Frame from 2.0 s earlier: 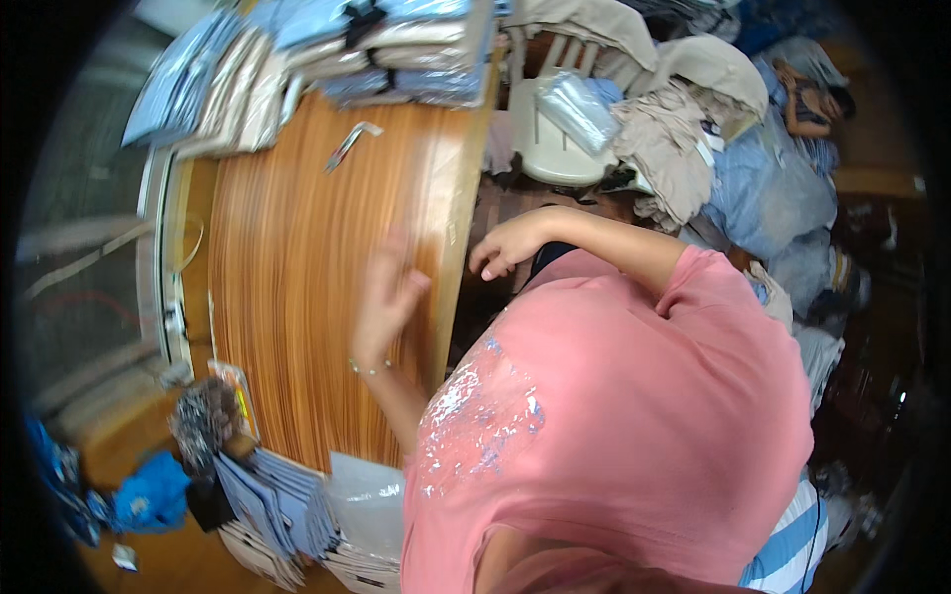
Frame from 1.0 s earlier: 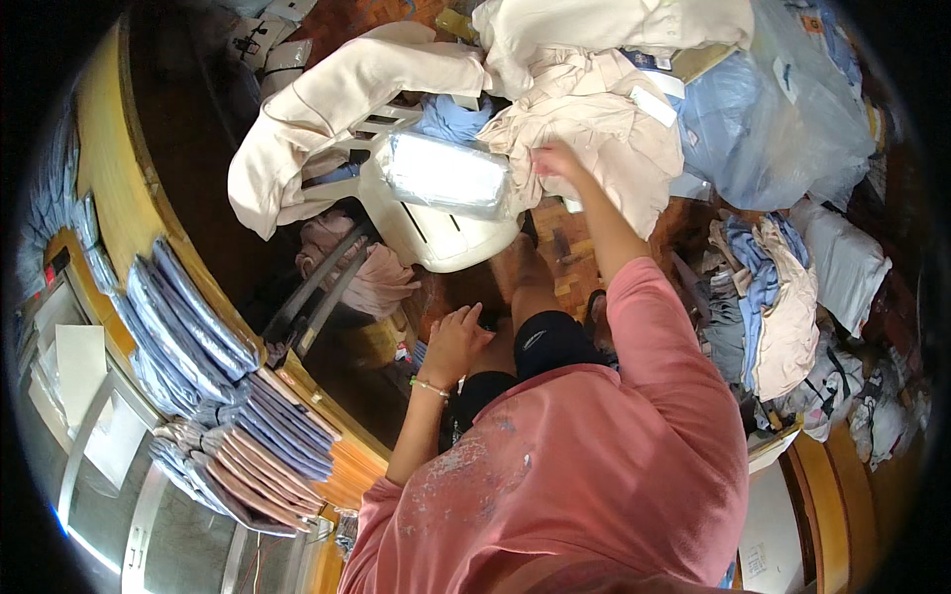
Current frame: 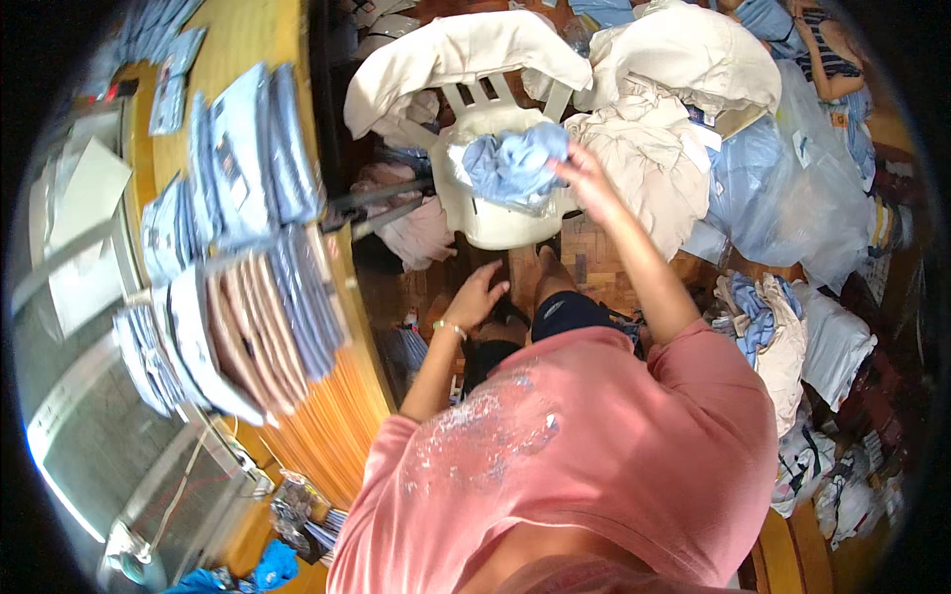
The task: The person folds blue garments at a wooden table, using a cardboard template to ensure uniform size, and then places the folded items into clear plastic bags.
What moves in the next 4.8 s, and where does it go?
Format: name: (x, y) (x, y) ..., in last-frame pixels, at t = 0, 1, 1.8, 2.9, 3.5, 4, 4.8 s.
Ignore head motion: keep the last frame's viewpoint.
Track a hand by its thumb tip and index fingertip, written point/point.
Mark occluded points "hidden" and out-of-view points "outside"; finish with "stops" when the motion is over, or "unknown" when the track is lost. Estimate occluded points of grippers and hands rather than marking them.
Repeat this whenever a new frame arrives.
light blue button-up shirt: (516, 163) (516, 296) (622, 382) (452, 459) (354, 449) (369, 454) (368, 448)
left hand: (507, 285)/(499, 261) (77, 370)/(68, 303) (390, 452)/(405, 385) (321, 540)/(317, 525) (306, 515)/(299, 521) (400, 482)/(385, 485) (398, 483)/(388, 487)

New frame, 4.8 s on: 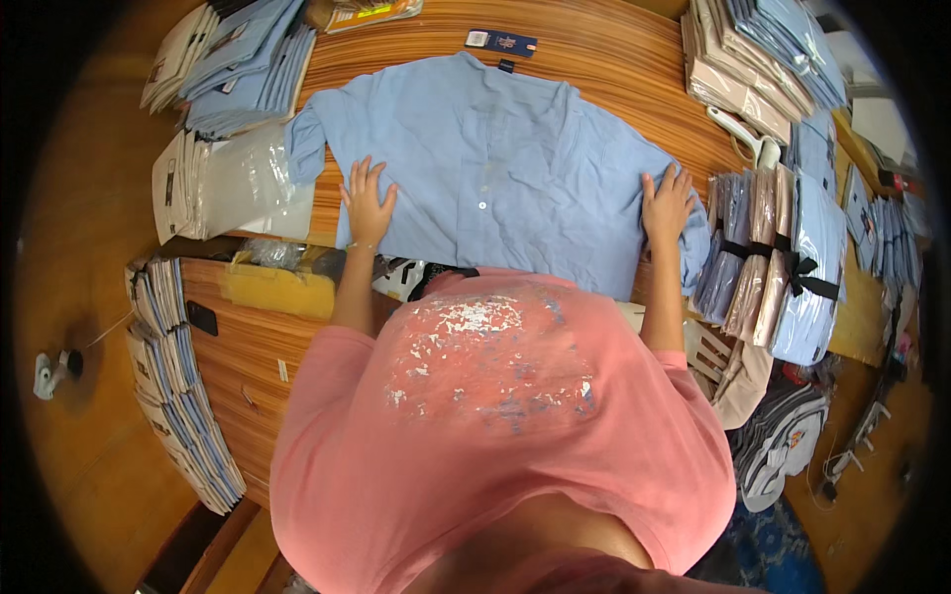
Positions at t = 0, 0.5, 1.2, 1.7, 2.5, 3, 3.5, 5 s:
small metal thread snips: hidden (657, 165) (691, 145) (695, 150) (702, 160) stops
left hand: (394, 186)/(383, 165) (397, 189)/(386, 167) (400, 189)/(389, 168) (422, 162)/(423, 147) (487, 115)/(483, 109) (502, 111)/(496, 106) (500, 110)/(497, 105) (528, 102)/(528, 98)
right hand: (650, 171)/(679, 159) (648, 186)/(660, 183) (692, 158)/(702, 165) (650, 142)/(662, 128) (528, 118)/(530, 115) (519, 116)/(523, 114) (532, 106)/(537, 104) (535, 107)/(537, 104)

